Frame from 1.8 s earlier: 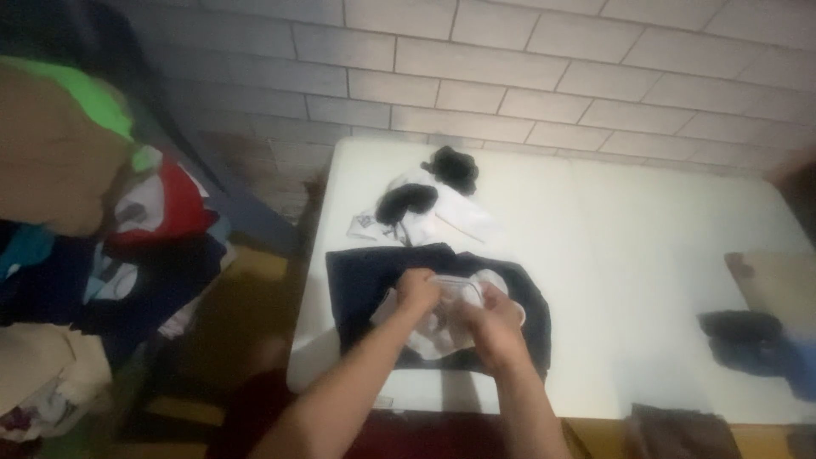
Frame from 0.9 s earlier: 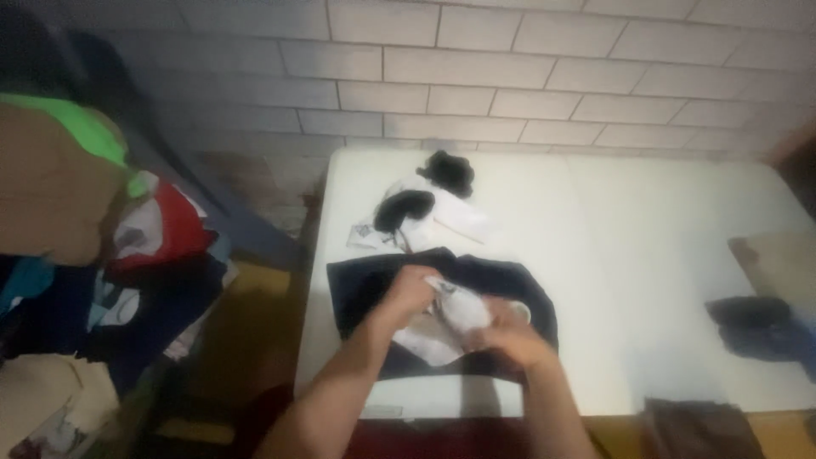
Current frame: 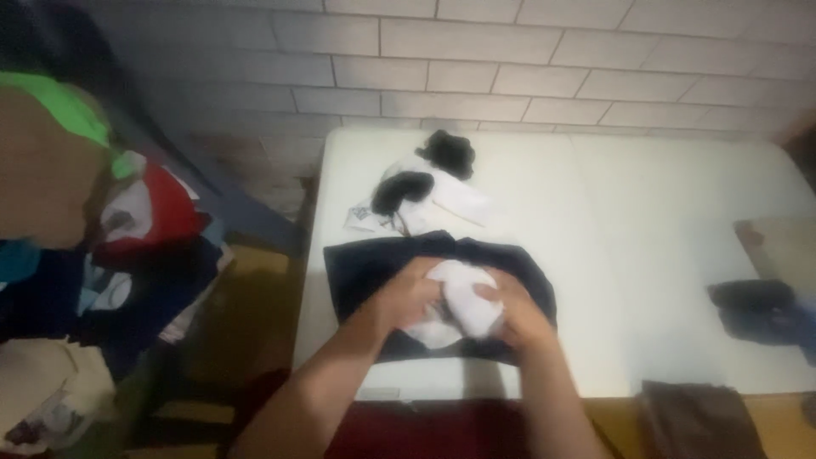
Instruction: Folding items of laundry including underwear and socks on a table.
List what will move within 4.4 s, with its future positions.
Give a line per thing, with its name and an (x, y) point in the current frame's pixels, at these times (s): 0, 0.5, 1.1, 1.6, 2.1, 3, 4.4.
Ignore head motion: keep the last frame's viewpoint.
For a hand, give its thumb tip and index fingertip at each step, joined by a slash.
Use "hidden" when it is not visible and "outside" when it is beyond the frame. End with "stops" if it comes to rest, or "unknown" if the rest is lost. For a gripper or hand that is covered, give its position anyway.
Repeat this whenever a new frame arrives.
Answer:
white sock with gray stripes: (467, 297) (465, 280) (434, 268) (458, 283) (442, 311) (440, 316) (444, 240)
white sock with gray stripes: (433, 333) (433, 333) (433, 333) (433, 333) (433, 333) (433, 333) (477, 305)
left hand: (454, 291)/(471, 282) (431, 286)/(469, 291) (419, 277)/(443, 260) (376, 266)/(362, 278) (372, 268)/(361, 279) (497, 280)/(497, 275) (479, 190)/(480, 163)
right hand: (472, 290)/(466, 279) (445, 280)/(426, 284) (508, 258)/(468, 261) (554, 261)/(553, 264) (534, 280)/(531, 270) (523, 291)/(530, 278) (539, 293)/(526, 262)

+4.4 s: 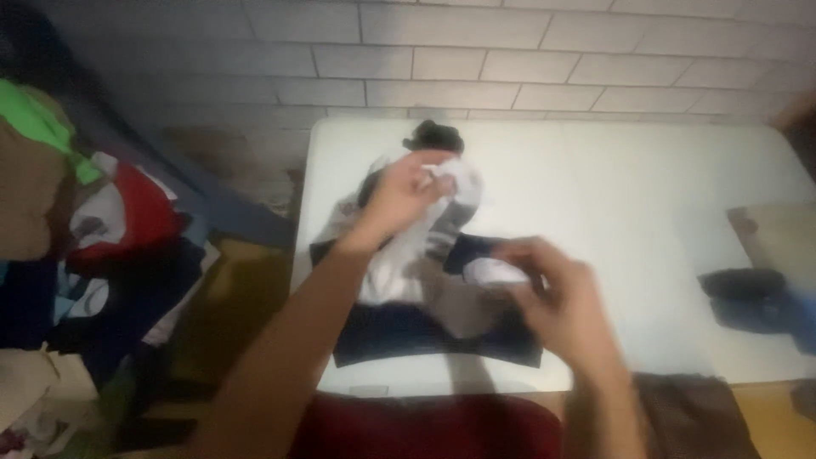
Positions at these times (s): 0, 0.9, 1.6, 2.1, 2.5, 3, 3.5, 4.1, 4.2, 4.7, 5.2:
white sock with gray stripes: (421, 236) (499, 259) (465, 309) (449, 312) (447, 309) (412, 322) (424, 317) (407, 314) (409, 314) (411, 321) (473, 284)
white sock with gray stripes: (453, 300) (520, 271) (471, 318) (454, 320) (450, 318) (413, 331) (425, 327) (406, 323) (407, 324) (410, 331) (474, 289)
left hand: (453, 184)/(454, 157) (486, 238)/(512, 220) (428, 341)/(418, 346) (416, 322)/(392, 325) (436, 293)/(429, 290) (445, 275)/(452, 280) (440, 294)/(450, 283) (405, 299)/(407, 285) (408, 306)/(412, 288) (409, 331)/(401, 307) (475, 311)/(467, 274)
right hand: (515, 285)/(501, 256) (530, 186)/(554, 162) (537, 234)/(554, 231) (498, 244)/(508, 238) (489, 243)/(499, 231) (431, 327)/(431, 303) (445, 308)/(453, 299) (424, 338)/(408, 314) (421, 342)/(406, 313) (430, 338)/(440, 306) (492, 307)/(501, 298)

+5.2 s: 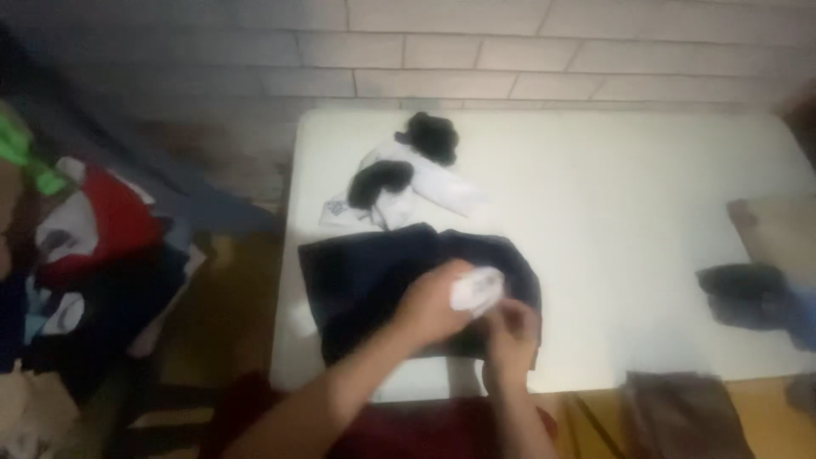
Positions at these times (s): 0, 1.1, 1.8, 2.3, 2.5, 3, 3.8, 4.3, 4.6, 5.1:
white sock with gray stripes: (476, 292) (678, 321) outside (805, 324) (813, 312) (751, 343) stops
white sock with gray stripes: (476, 296) (676, 325) outside (800, 326) (809, 313) (749, 348) stops
white sock with black swoosh: (440, 184) (440, 184) (440, 184) (440, 184) (440, 184) (440, 184) (421, 207) (442, 176) (461, 225) (426, 283)
left hand: (477, 319)/(469, 279) (595, 272)/(588, 294) (583, 329)/(586, 330) (558, 342)/(552, 337) (557, 340)/(547, 332) (540, 318)/(547, 313) (399, 285)/(408, 282) (396, 266)/(400, 257) (429, 295)/(411, 216) (358, 305)/(376, 285)
right hand: (493, 312)/(503, 303) (602, 329)/(601, 315) (753, 343)/(767, 342) (737, 346)/(738, 335) (738, 323)/(754, 321) (691, 251)/(725, 238) (452, 217)/(459, 204) (473, 159)/(467, 149) (480, 151)/(467, 138) (431, 294)/(434, 293)

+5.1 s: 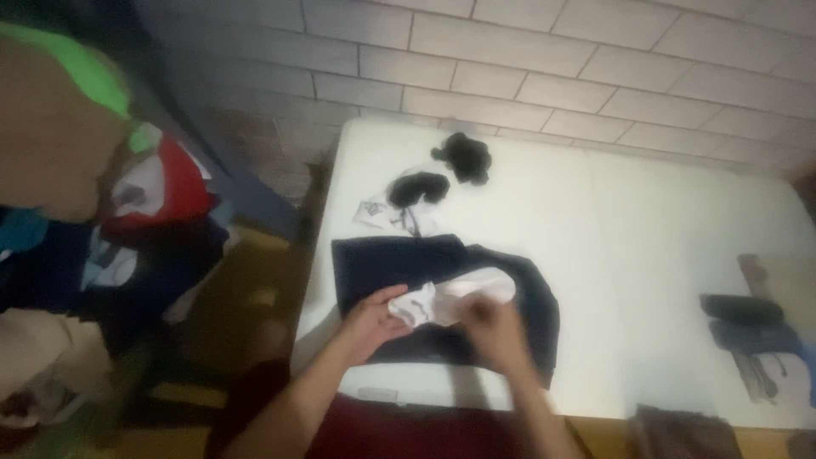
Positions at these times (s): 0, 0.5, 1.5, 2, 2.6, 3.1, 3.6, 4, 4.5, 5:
white sock with black swoosh: (453, 296) (457, 296) (441, 307) (448, 296) (442, 311) (460, 295) (441, 292) (448, 304) (451, 329) (440, 323)
left hand: (390, 308)/(407, 292) (404, 315)/(405, 299) (409, 286)/(415, 277) (439, 309)/(456, 291) (437, 261)/(440, 273) (425, 275)/(425, 265) (370, 254)/(372, 238) (395, 303)/(394, 304) (466, 304)/(457, 279) (441, 277)/(449, 280)
right hand: (460, 305)/(463, 305) (424, 326)/(421, 315) (447, 312)/(438, 293) (454, 289)/(448, 280) (475, 290)/(442, 290) (512, 271)/(481, 275) (507, 283)/(504, 290) (522, 289)/(519, 299) (492, 292)/(484, 278) (490, 286)/(479, 281)

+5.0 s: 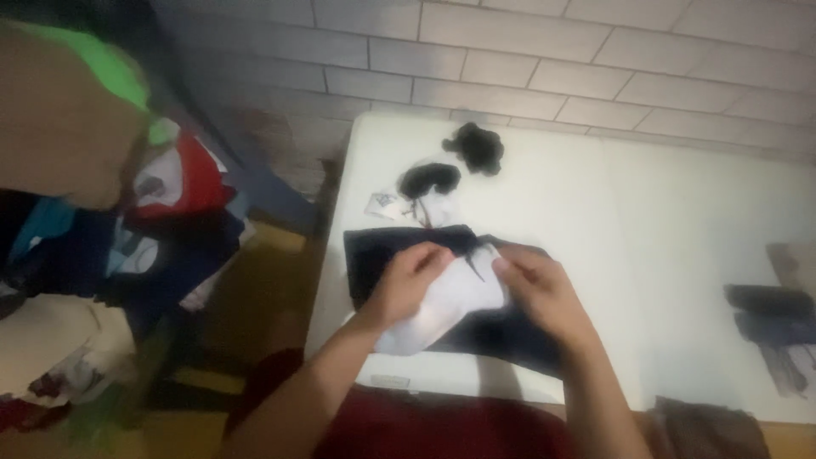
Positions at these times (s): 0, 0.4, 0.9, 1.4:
white sock with black swoosh: (446, 300) (457, 303) (474, 265) (466, 261)
left hand: (448, 258)/(456, 262) (461, 268)/(472, 278) (451, 224)/(451, 222) (444, 240)/(446, 249)
right hand: (497, 267)/(487, 262) (496, 276)/(483, 266) (503, 239)/(494, 237) (489, 250)/(485, 244)

